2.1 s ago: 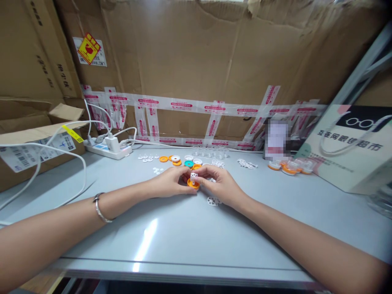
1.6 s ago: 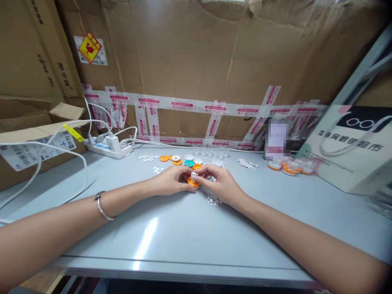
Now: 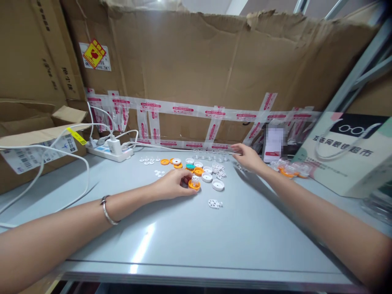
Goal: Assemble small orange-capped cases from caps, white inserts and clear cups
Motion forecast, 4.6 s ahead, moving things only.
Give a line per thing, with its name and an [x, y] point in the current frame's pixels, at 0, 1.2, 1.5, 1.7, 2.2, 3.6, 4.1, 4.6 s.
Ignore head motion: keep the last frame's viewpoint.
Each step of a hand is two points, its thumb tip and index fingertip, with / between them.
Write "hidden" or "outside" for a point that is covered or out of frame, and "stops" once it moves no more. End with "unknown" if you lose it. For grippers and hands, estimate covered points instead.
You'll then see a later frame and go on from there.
orange cap with white insert: [194, 185] [194, 185] [194, 186] [194, 186] [194, 183] [197, 172] stops
small white printed figure: [195, 178] [195, 178] [195, 178] [195, 179] [196, 177] [198, 162] [198, 161] [201, 162]
clear plastic cup: hidden [197, 170] [196, 177] [196, 178] [196, 177] [198, 163] [198, 162] [201, 163]
left hand: [198, 192]/[193, 186] [197, 191]/[197, 188] [197, 191]/[195, 188] [197, 192]/[196, 187] [199, 188]/[198, 184] [203, 174]/[202, 170] stops
right hand: [233, 155]/[230, 148] [198, 177]/[192, 166] [197, 183]/[191, 174] [197, 184]/[190, 175] [198, 186]/[193, 175] [198, 164]/[200, 160] stops

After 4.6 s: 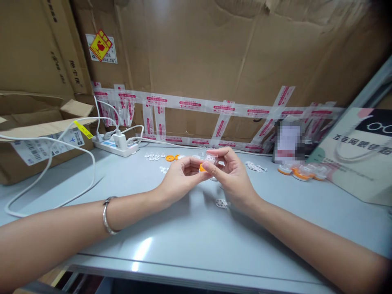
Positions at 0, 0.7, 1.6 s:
orange cap with white insert: [204, 167] [201, 158] [203, 162]
small white printed figure: [210, 159] [201, 148] [202, 152]
clear plastic cup: [209, 160] [201, 149] [202, 153]
left hand: [213, 171]/[207, 167] [202, 159]/[202, 154] [205, 163]/[205, 158]
right hand: [206, 161]/[210, 155] [204, 162]/[203, 158] [207, 164]/[209, 164]

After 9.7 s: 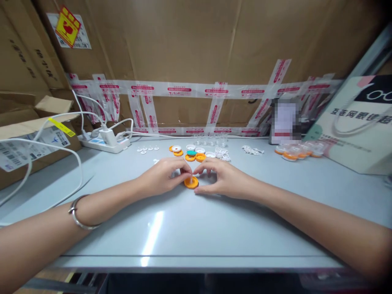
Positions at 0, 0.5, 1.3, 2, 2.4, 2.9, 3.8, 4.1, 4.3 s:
orange cap: [191, 182] [190, 181] [192, 179] [192, 177] stops
right hand: [195, 191]/[193, 176] [193, 189]/[191, 179] [192, 185]/[190, 173] [192, 182]/[191, 171] [195, 179]/[193, 175] [194, 179]/[191, 176] [193, 179]/[189, 179] [194, 175]/[189, 175] [194, 176]/[189, 176]

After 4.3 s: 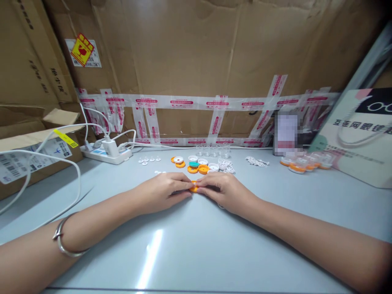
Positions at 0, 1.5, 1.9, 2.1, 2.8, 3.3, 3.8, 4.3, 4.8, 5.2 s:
orange cap: [194, 188] [195, 188] [194, 192] [195, 193] stops
small white gear: hidden [170, 179] [188, 187] [191, 192] stops
small white gear: hidden hidden hidden hidden hidden [172, 180] [196, 176] [198, 191] [198, 193] [198, 195]
left hand: [189, 194]/[200, 190] [167, 183]/[169, 185] [182, 189]/[187, 193] [188, 193]/[191, 198] [173, 172]/[177, 173] [171, 177]/[173, 182] [195, 177]/[196, 184] [197, 200]/[195, 189] [198, 202]/[197, 193] [198, 203]/[197, 193]
right hand: [198, 190]/[192, 191] [199, 194]/[191, 184] [196, 197]/[189, 187] [197, 199]/[190, 189] [197, 203]/[191, 184] [197, 198]/[194, 180] [200, 181]/[192, 178] [203, 191]/[199, 194] [202, 194]/[197, 197] [203, 197]/[198, 200]

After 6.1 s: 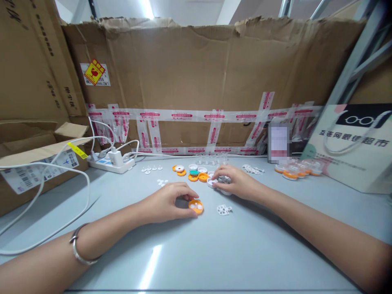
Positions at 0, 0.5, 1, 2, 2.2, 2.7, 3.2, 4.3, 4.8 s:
round white insert: [213, 183] [207, 177] [198, 186] [195, 194] [196, 196] [194, 198] [194, 196] [194, 198] [192, 200]
left hand: [199, 216]/[201, 202] [196, 189]/[198, 182] [193, 183]/[191, 187] [195, 195]/[199, 198] [195, 197]/[199, 199] [194, 200]/[198, 199] [195, 198]/[196, 193] [197, 207]/[198, 195] [195, 210]/[197, 200]
right hand: [213, 185]/[212, 184] [211, 173]/[211, 178] [203, 180]/[204, 184] [195, 209]/[201, 193] [195, 208]/[201, 192] [195, 208]/[201, 192] [195, 206]/[200, 190] [192, 208]/[201, 192] [196, 208]/[200, 192]

